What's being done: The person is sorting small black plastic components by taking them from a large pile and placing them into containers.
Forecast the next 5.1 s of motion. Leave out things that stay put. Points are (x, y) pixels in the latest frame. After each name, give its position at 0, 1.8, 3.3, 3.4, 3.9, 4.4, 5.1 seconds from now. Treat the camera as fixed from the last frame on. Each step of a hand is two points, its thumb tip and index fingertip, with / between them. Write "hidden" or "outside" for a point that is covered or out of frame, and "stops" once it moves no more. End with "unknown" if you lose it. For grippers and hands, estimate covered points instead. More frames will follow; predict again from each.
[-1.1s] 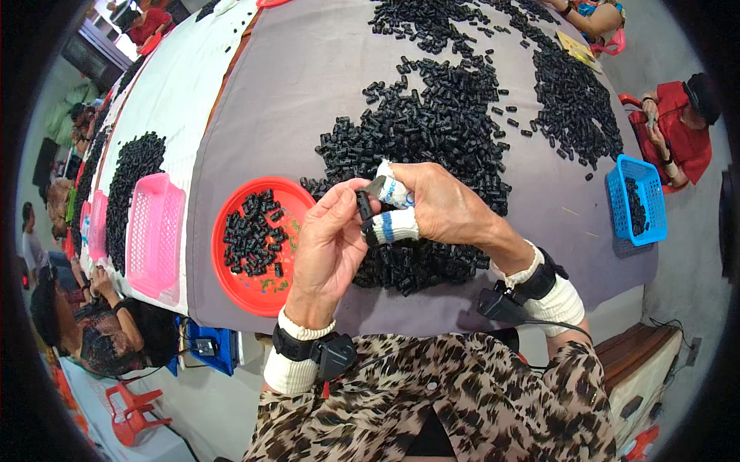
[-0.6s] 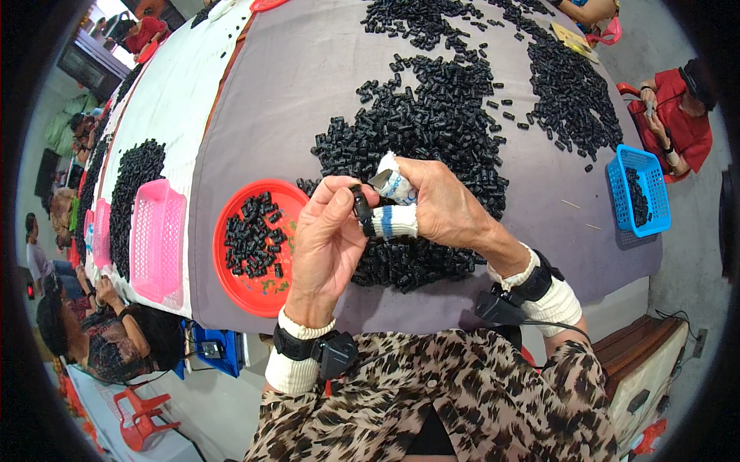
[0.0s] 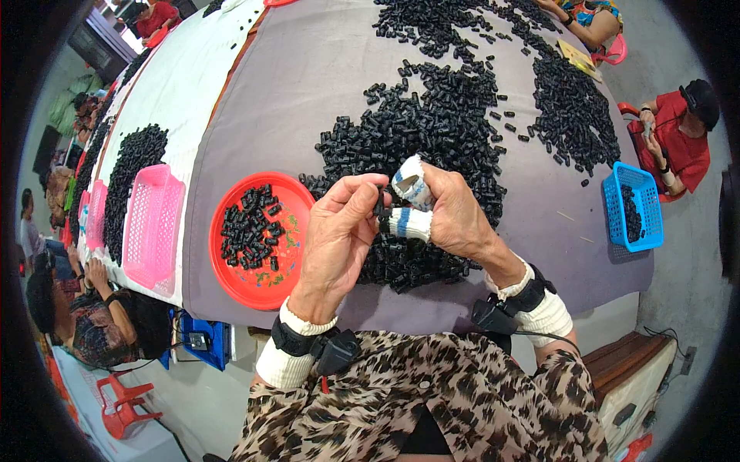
small metal trimming knife: (408, 184) (387, 198) (390, 199) (390, 199) (395, 195) (395, 203) (400, 189)
small black plastic component: (380, 201) (382, 213) (387, 215) (387, 216) (393, 213) (394, 217) (389, 203)
left hand: (362, 183)/(379, 175) (368, 195)/(383, 183) (376, 195)/(386, 182) (375, 197)/(385, 185) (375, 195)/(390, 183) (380, 197)/(393, 186) (385, 207)/(388, 186)
right hand: (385, 219)/(398, 193) (387, 231)/(404, 207) (393, 232)/(409, 210) (394, 229)/(407, 209) (395, 236)/(408, 205) (398, 233)/(406, 210) (392, 229)/(409, 203)

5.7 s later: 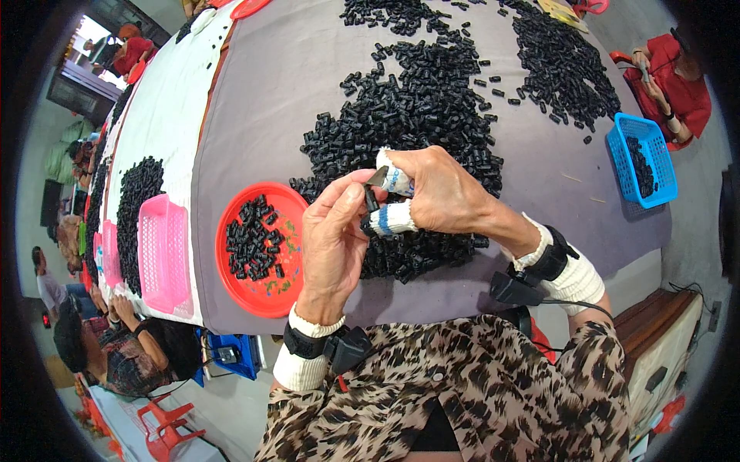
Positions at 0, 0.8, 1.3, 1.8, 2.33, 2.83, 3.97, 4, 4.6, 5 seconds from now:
small metal trimming knife: (379, 177) (371, 188) (372, 187) (372, 196) (376, 188) (385, 154) (421, 158) (420, 157) (373, 164) (373, 166)
small black plastic component: (371, 199) (370, 206) (372, 205) (371, 213) (361, 205) (307, 223) hidden hidden hidden hidden
small black plastic component: hidden hidden hidden hidden hidden hidden (401, 191) (400, 186) (344, 181) (336, 182)
left hand: (352, 189)/(366, 171) (350, 191)/(365, 172) (354, 190)/(365, 175) (352, 197)/(364, 181) (342, 197)/(355, 176) (301, 210)/(305, 197) (398, 197)/(394, 184) (397, 194)/(392, 182) (321, 183)/(332, 176) (311, 180)/(325, 160)
right hand: (374, 217)/(389, 189) (377, 222)/(387, 193) (374, 226)/(384, 191) (378, 231)/(392, 208) (374, 226)/(383, 201) (381, 184)/(393, 172) (430, 173)/(435, 169) (428, 172)/(433, 168) (354, 187)/(350, 165) (350, 199)/(350, 168)

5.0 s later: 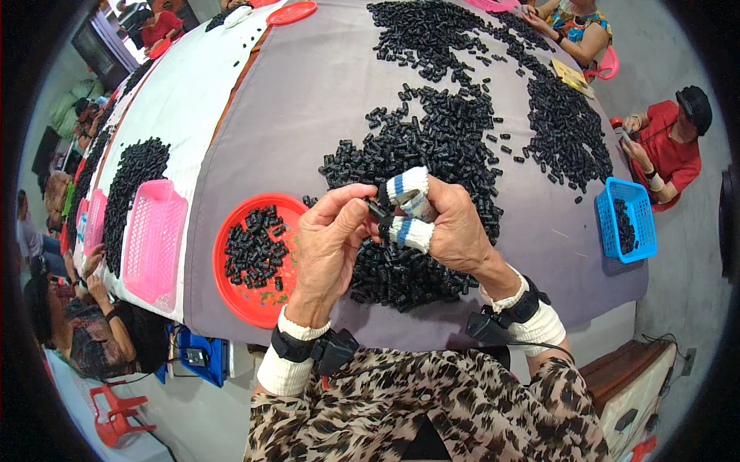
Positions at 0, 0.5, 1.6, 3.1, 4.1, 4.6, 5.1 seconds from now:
small metal trimming knife: (412, 201) (419, 202) (414, 202) (406, 206) (399, 215) stops
small black plastic component: (376, 209) (386, 212) (389, 214) (397, 223) (398, 230) stops
left hand: (354, 203)/(367, 187) (372, 207)/(380, 188) (374, 206)/(389, 190) (382, 210)/(399, 196) (384, 214)/(396, 202) stops
right hand: (386, 226)/(391, 199) (393, 228)/(401, 206) (400, 229)/(404, 209) (398, 244)/(413, 220) (398, 249)/(410, 228) stops

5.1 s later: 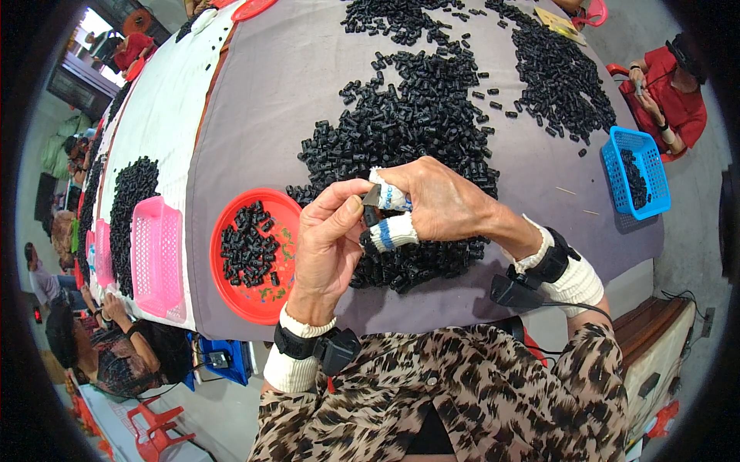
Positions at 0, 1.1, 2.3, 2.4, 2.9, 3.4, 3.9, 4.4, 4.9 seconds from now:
small metal trimming knife: (372, 196) (375, 203) (368, 182) (366, 183) (393, 156) (425, 158) (429, 165) (425, 157) (347, 159)
small black plastic component: (370, 215) (373, 219) (351, 204) (347, 205) hidden hidden hidden hidden hidden
small black plastic component: hidden hidden hidden hidden hidden hidden hidden (384, 185) (322, 179)
left hand: (353, 200)/(365, 183) (355, 199)/(369, 184) (334, 204)/(345, 176) (327, 205)/(338, 178) (248, 214)/(248, 201) (406, 237)/(402, 223) (404, 235)/(413, 220) (379, 189)/(385, 174) (303, 186)/(317, 151)
right hand: (374, 238)/(391, 209) (375, 238)/(387, 211) (360, 222)/(377, 195) (357, 225)/(374, 197) (389, 185)/(402, 168) (436, 175)/(445, 172) (436, 183)/(438, 178) (423, 182)/(429, 173) (342, 215)/(354, 179)

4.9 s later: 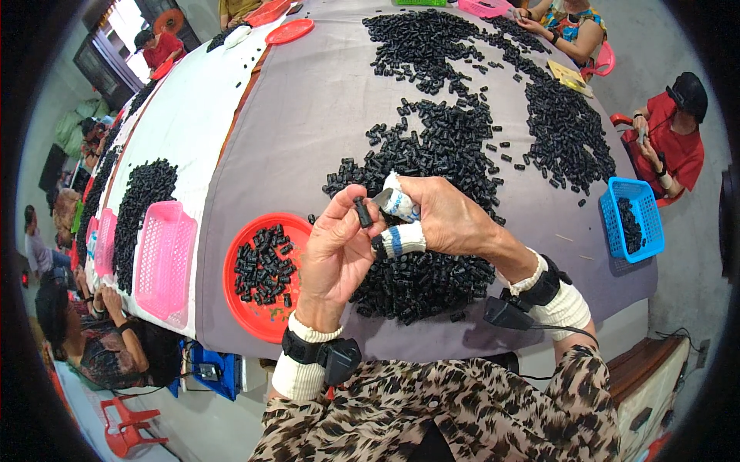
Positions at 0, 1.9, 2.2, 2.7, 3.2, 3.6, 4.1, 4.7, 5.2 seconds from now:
small metal trimming knife: (384, 198) (410, 212) (405, 212) (399, 218) (399, 220) stops
small black plastic component: (362, 213) (388, 226) (390, 224) (395, 232) (395, 236) stops
left hand: (345, 216)/(359, 187) (370, 216)/(383, 199) (374, 216)/(389, 200) (381, 218)/(394, 204) (382, 221)/(395, 209) (381, 218)/(395, 207) (382, 223)/(396, 213) (381, 223)/(395, 211) (387, 221)/(398, 210)
right hand: (376, 245)/(386, 216) (399, 237)/(407, 224) (395, 240)/(406, 225) (396, 254)/(409, 229) (398, 254)/(412, 234) (399, 253)/(414, 232) (396, 256)/(410, 235) (398, 258)/(410, 237) (400, 262)/(416, 242)

